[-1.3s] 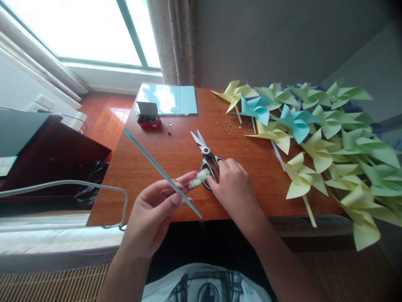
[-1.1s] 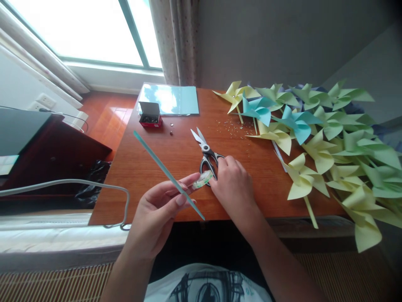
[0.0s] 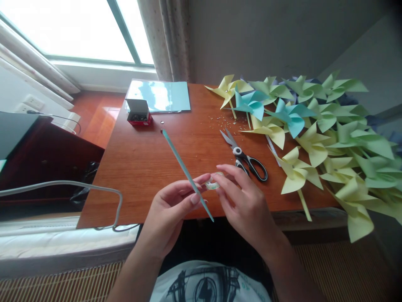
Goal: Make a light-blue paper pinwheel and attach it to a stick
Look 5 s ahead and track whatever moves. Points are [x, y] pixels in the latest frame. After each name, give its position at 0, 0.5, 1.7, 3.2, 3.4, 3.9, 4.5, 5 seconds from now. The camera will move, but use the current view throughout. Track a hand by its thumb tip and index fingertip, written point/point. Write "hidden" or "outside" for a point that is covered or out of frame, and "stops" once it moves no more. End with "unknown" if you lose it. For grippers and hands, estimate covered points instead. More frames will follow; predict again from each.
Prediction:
light-blue rolled paper stick: [188, 176] [198, 185] [189, 179] [169, 170] [169, 169] [202, 176] [212, 179] [218, 184]
small roll of clear tape: [212, 184] [219, 180] [218, 188] [177, 122] [178, 121] stops
left hand: [202, 195]/[202, 187] [212, 206]/[210, 198] [204, 199]/[203, 192] [181, 181]/[178, 176] [180, 180]/[178, 174] [207, 184]/[207, 178] [218, 189]/[217, 181] [223, 197]/[223, 192]
right hand: [225, 189]/[209, 176] [212, 188]/[215, 175] [224, 196]/[215, 186] [177, 126]/[177, 126] [183, 124]/[181, 123] [207, 173]/[203, 170] [224, 177]/[218, 176] [213, 172]/[212, 176]

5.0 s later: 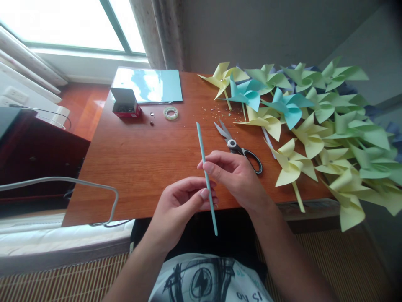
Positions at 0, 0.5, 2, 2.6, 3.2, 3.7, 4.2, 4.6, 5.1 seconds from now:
light-blue rolled paper stick: [207, 179] [206, 175] [221, 177] [217, 173] [200, 150] [189, 147] [205, 157] [208, 159] [211, 164]
black-and-white scissors: [232, 144] [232, 144] [232, 144] [232, 145] [251, 164] [231, 186] [222, 192] stops
left hand: [212, 192]/[213, 186] [218, 195]/[218, 187] [202, 190]/[204, 187] [197, 187]/[200, 183] [178, 176]/[175, 169] [175, 172]/[171, 166] [188, 179]/[186, 173] [190, 180]/[188, 176] [191, 184]/[191, 180]
right hand: [201, 166]/[201, 170] [200, 170]/[206, 173] [232, 175]/[230, 169] [240, 171]/[243, 157] [272, 206]/[246, 190] [229, 218]/[233, 203] [224, 218]/[229, 206] stops

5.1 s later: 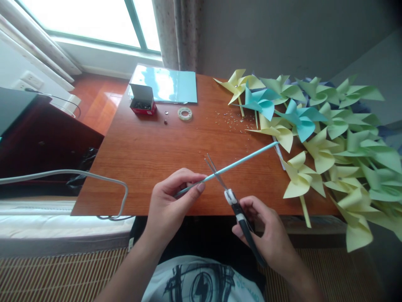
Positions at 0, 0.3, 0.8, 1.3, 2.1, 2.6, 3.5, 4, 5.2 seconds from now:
light-blue rolled paper stick: [226, 169] [225, 169] [228, 170] [225, 171] [230, 176] [230, 175] [226, 174] [228, 178] [228, 177]
left hand: [204, 186]/[206, 182] [205, 187]/[207, 183] [208, 187]/[214, 187] [208, 190]/[213, 191] [210, 194]/[216, 192] [210, 191]/[217, 192] [207, 191]/[214, 197] [212, 196]/[213, 208] [209, 194]/[213, 201]
right hand: [231, 223]/[236, 213] [229, 224]/[236, 215] [230, 222]/[236, 212] [227, 223]/[235, 210] [227, 225]/[236, 209] [227, 222]/[235, 206] [227, 220]/[234, 203] [230, 228]/[236, 197] [228, 227]/[234, 200]

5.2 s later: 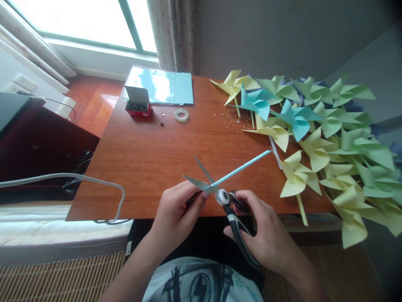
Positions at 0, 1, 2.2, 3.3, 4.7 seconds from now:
light-blue rolled paper stick: [225, 178] [217, 170] [224, 177] [245, 196] [226, 179]
black-and-white scissors: [223, 197] [223, 201] [226, 202] [233, 211] [223, 202]
left hand: [207, 196]/[210, 202] [201, 189]/[203, 196] [204, 194]/[211, 196] [204, 212]/[216, 201] [205, 196]/[208, 208]
right hand: [225, 228]/[231, 201] [226, 231]/[233, 212] [227, 232]/[232, 212] [225, 232]/[232, 203] [221, 228]/[230, 217]

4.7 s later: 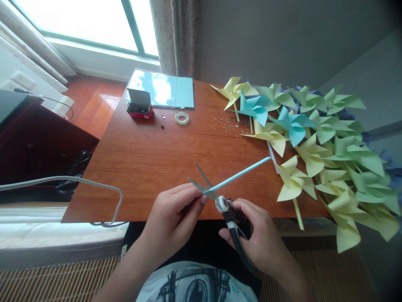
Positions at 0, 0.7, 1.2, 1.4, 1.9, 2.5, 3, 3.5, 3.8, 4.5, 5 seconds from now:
light-blue rolled paper stick: [225, 182] [227, 171] [227, 166] [225, 161] [225, 162] [226, 159] [176, 144] [190, 148] [198, 155] [213, 182] [207, 184]
black-and-white scissors: [222, 205] [225, 190] [222, 191] [219, 183] [219, 181] [218, 179] [231, 166] [228, 161] [228, 164] [253, 152] [244, 158]
left hand: [205, 199]/[207, 210] [207, 203]/[206, 182] [216, 181]/[221, 168] [216, 172]/[222, 165] [216, 170]/[222, 167] [217, 169]/[224, 169] [179, 160]/[184, 161] [193, 166]/[184, 161] [194, 168]/[187, 166] [204, 189]/[203, 191] [208, 184]/[200, 183]
right hand: [219, 232]/[228, 220] [224, 212]/[231, 205] [226, 207]/[227, 200] [226, 201]/[229, 193] [221, 196]/[228, 190] [225, 194]/[230, 193] [230, 191]/[236, 189] [231, 189]/[230, 189] [230, 191]/[229, 187] [231, 179]/[239, 170] [223, 186]/[227, 178]

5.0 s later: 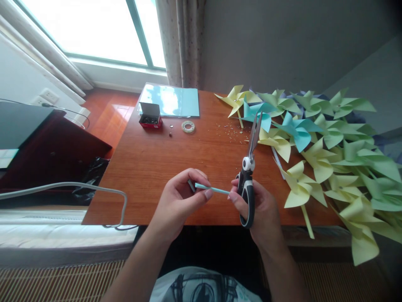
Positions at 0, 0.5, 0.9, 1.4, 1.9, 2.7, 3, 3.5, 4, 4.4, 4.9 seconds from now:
light-blue rolled paper stick: [214, 190] [187, 141] [180, 143] [181, 144] [176, 140] [174, 141] [174, 141] [163, 147] stops
black-and-white scissors: [248, 164] [238, 166] [239, 169] [231, 169] [237, 161] [247, 157] [247, 153] stops
left hand: [214, 190]/[207, 189] [187, 149]/[194, 142] [180, 146]/[183, 131] [174, 149]/[177, 144] [165, 148]/[174, 140] [171, 148]/[174, 141] [172, 149]/[174, 141] [199, 122]/[201, 121] [201, 115]/[200, 111] [194, 112]/[196, 114] [200, 97]/[201, 100]
right hand: [229, 192]/[232, 184] [223, 193]/[226, 188] [227, 198]/[229, 190] [234, 200]/[236, 190] [245, 184]/[249, 173] [257, 176]/[257, 166] [257, 171]/[256, 163] [235, 183]/[225, 176] [241, 178]/[233, 174] stops

